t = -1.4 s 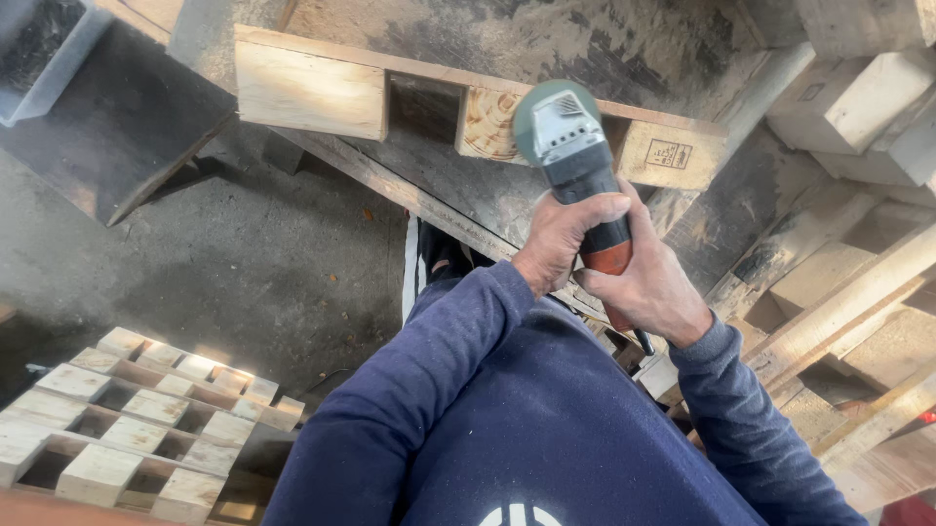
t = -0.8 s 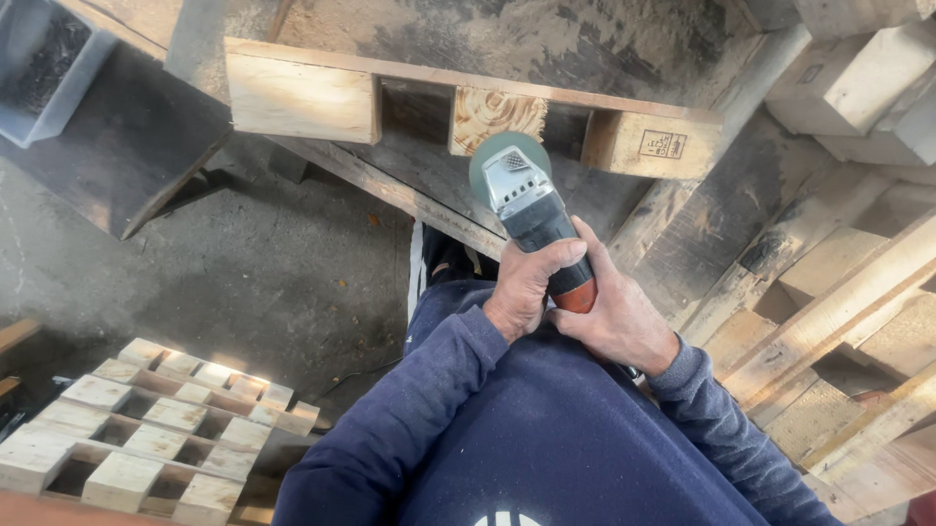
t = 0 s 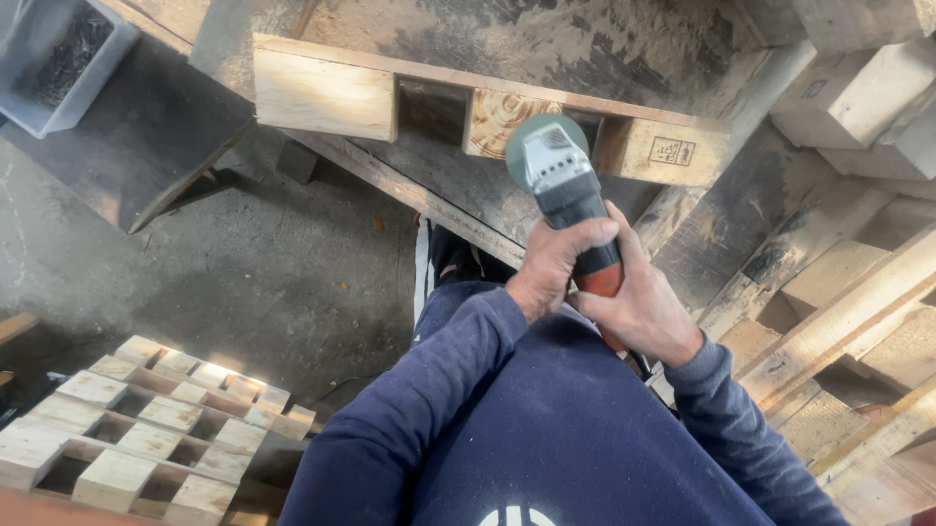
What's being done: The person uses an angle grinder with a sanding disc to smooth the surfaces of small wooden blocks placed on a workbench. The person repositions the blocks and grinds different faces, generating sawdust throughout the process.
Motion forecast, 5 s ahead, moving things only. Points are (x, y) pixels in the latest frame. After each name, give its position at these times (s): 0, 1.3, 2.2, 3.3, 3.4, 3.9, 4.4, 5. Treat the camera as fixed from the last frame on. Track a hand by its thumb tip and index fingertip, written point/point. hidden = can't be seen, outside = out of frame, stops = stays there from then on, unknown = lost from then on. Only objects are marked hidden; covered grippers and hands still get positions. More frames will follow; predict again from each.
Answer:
angle grinder with sanding disc: (573, 209) (652, 203) (709, 215) (648, 183) (639, 183) (721, 214) (775, 241) (798, 249)
left hand: (606, 230)/(601, 213) (693, 224)/(682, 217) (748, 242)/(733, 233) (687, 204)/(673, 197) (677, 201)/(667, 196) (757, 236)/(742, 230) (812, 265)/(786, 257) (833, 275)/(810, 267)
right hand: (577, 297)/(617, 201) (644, 289)/(697, 204) (698, 298)/(746, 221) (657, 279)/(687, 187) (648, 279)/(681, 190) (711, 294)/(760, 218) (760, 309)/(807, 246) (773, 314)/(824, 261)

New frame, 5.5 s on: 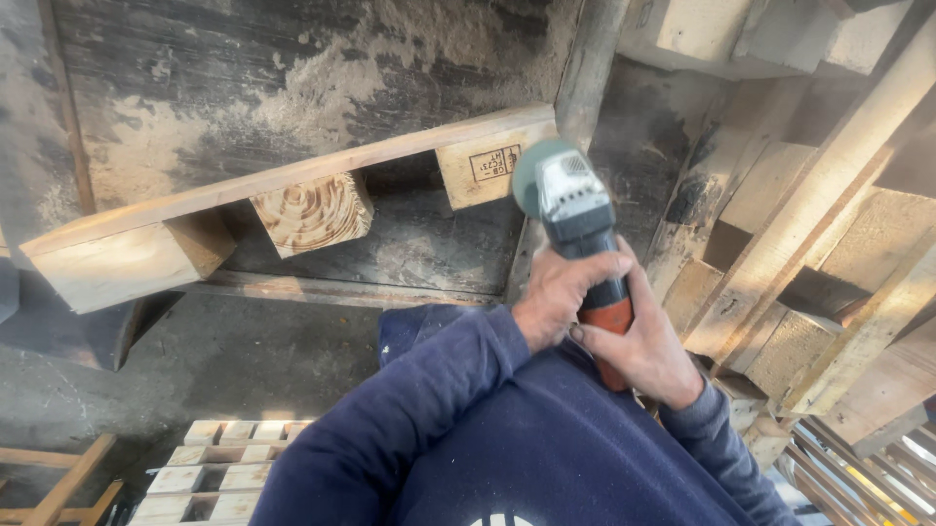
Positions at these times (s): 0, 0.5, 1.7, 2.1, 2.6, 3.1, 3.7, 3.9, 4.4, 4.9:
angle grinder with sanding disc: (584, 241) (588, 265) (533, 267) (527, 267) (493, 257) (468, 237) (479, 293) (482, 289) (558, 285) (613, 274)
left hand: (622, 267)/(611, 246) (628, 273)/(619, 254) (568, 281)/(569, 264) (563, 288)/(558, 269) (521, 277)/(524, 259) (500, 266)/(507, 254) (513, 314)/(513, 290) (510, 312)/(510, 293) (590, 310)/(582, 285) (645, 308)/(637, 278)
right hand: (577, 337)/(622, 241) (575, 341)/(616, 243) (526, 351)/(573, 248) (515, 354)/(566, 256) (499, 347)/(533, 248) (478, 337)/(510, 250) (485, 378)/(515, 277) (495, 372)/(525, 274) (557, 366)/(595, 276) (591, 354)/(651, 267)

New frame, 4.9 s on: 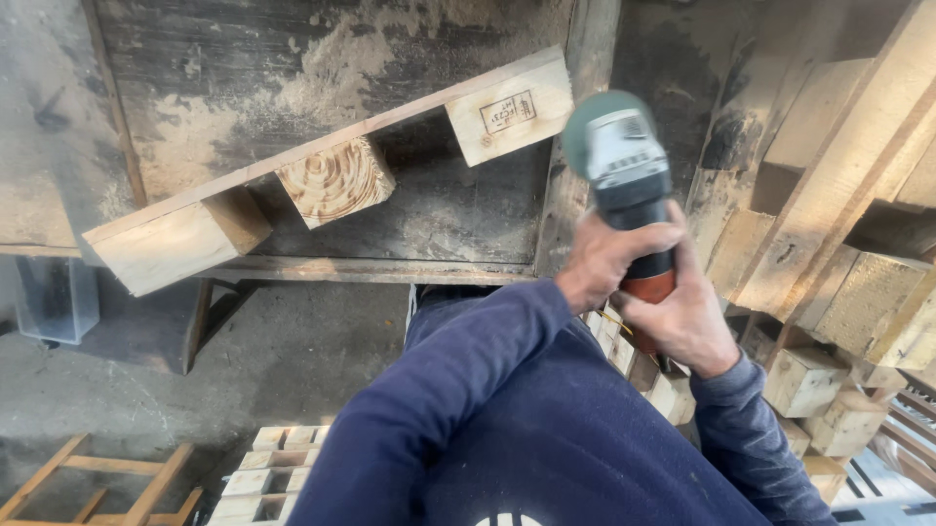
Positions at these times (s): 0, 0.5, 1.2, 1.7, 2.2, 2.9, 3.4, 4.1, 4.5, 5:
angle grinder with sanding disc: (635, 205) (529, 208) (632, 211) (608, 153) (588, 165) (483, 196) (509, 215) (507, 197) (518, 195) (534, 225)
left hand: (672, 233)/(662, 207) (564, 225)/(562, 214) (673, 223)/(661, 209) (650, 165)/(642, 161) (624, 168)/(620, 160) (513, 202)/(516, 187) (537, 227)/(544, 212) (540, 224)/(543, 209) (551, 222)/(557, 209) (563, 219)/(564, 202)
right hand: (620, 293)/(676, 191) (553, 297)/(571, 193) (630, 297)/(676, 198) (611, 246)/(653, 141) (592, 254)/(620, 152) (513, 286)/(526, 171) (516, 300)/(551, 193) (524, 293)/(556, 188) (535, 291)/(573, 189) (539, 301)/(571, 192)

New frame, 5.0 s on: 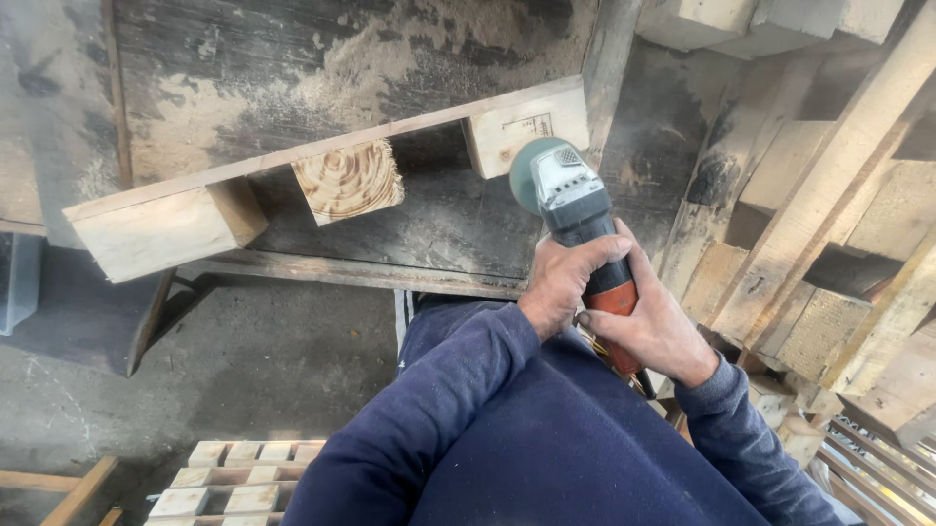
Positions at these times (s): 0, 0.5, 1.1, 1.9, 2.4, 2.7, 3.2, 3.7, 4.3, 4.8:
angle grinder with sanding disc: (585, 234) (594, 205) (592, 202) (577, 222) (587, 194) (593, 194) (567, 210) (597, 188) (500, 230) (556, 195)
left hand: (620, 229)/(612, 215) (628, 229)/(623, 222) (628, 229)/(621, 217) (613, 218)/(609, 208) (621, 215)/(620, 208) (631, 210)/(629, 204) (603, 225)/(597, 213) (634, 203)/(626, 194) (539, 236)/(529, 223) (587, 206)/(586, 195)
right hand: (586, 307)/(620, 207) (590, 296)/(634, 202) (594, 300)/(640, 208) (571, 298)/(614, 194) (583, 289)/(633, 195) (585, 283)/(637, 188) (572, 303)/(608, 201) (583, 272)/(618, 203) (508, 314)/(531, 213) (560, 283)/(596, 185)

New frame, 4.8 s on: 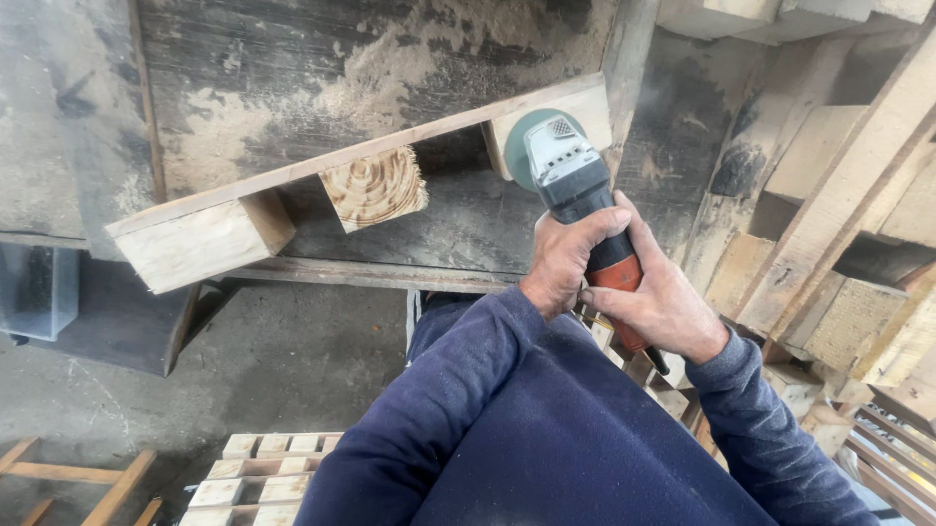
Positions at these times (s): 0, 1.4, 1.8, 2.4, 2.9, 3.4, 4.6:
angle grinder with sanding disc: (582, 205) (611, 197) (671, 191) (606, 201) (636, 209) (649, 209) (614, 301)
left hand: (615, 216)/(613, 203) (646, 211)/(642, 203) (708, 205)/(700, 196) (639, 220)/(635, 207) (671, 224)/(664, 211) (685, 235)/(667, 201) (485, 171)/(469, 77)
right hand: (587, 292)/(623, 193) (617, 282)/(656, 189) (652, 273)/(721, 186) (608, 287)/(654, 191) (634, 294)/(682, 202) (621, 287)/(654, 236) (579, 328)/(588, 293)

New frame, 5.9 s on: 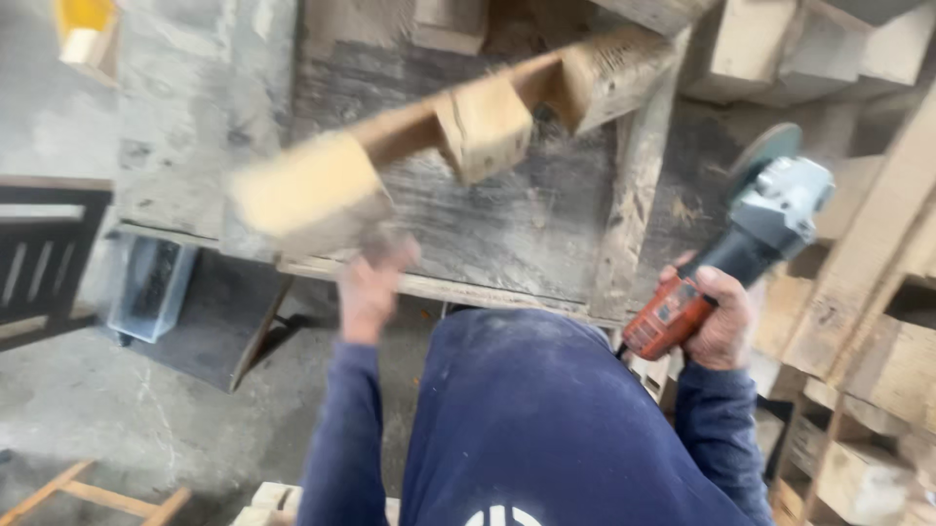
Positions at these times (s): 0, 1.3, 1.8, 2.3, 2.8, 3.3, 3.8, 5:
angle grinder with sanding disc: (731, 256) (725, 297) (721, 296) (775, 304) (748, 277) (542, 251) (407, 273) (340, 310)
wooden plank with three blocks: (465, 131) (496, 171) (455, 172) (475, 197) (470, 181) stops
left hand: (387, 248)/(379, 239) (475, 210)/(453, 141) (558, 199)/(527, 103) (585, 177)/(588, 111) (604, 227)/(584, 220) (574, 260)/(557, 229) (423, 280)/(428, 262) (350, 313)/(365, 299)
right hand: (709, 269)/(700, 247) (708, 317)/(690, 304) (695, 313)/(680, 293) (745, 315)/(743, 292) (719, 300)/(736, 261) (546, 294)/(548, 230) (433, 350)/(430, 255) (347, 383)/(370, 292)

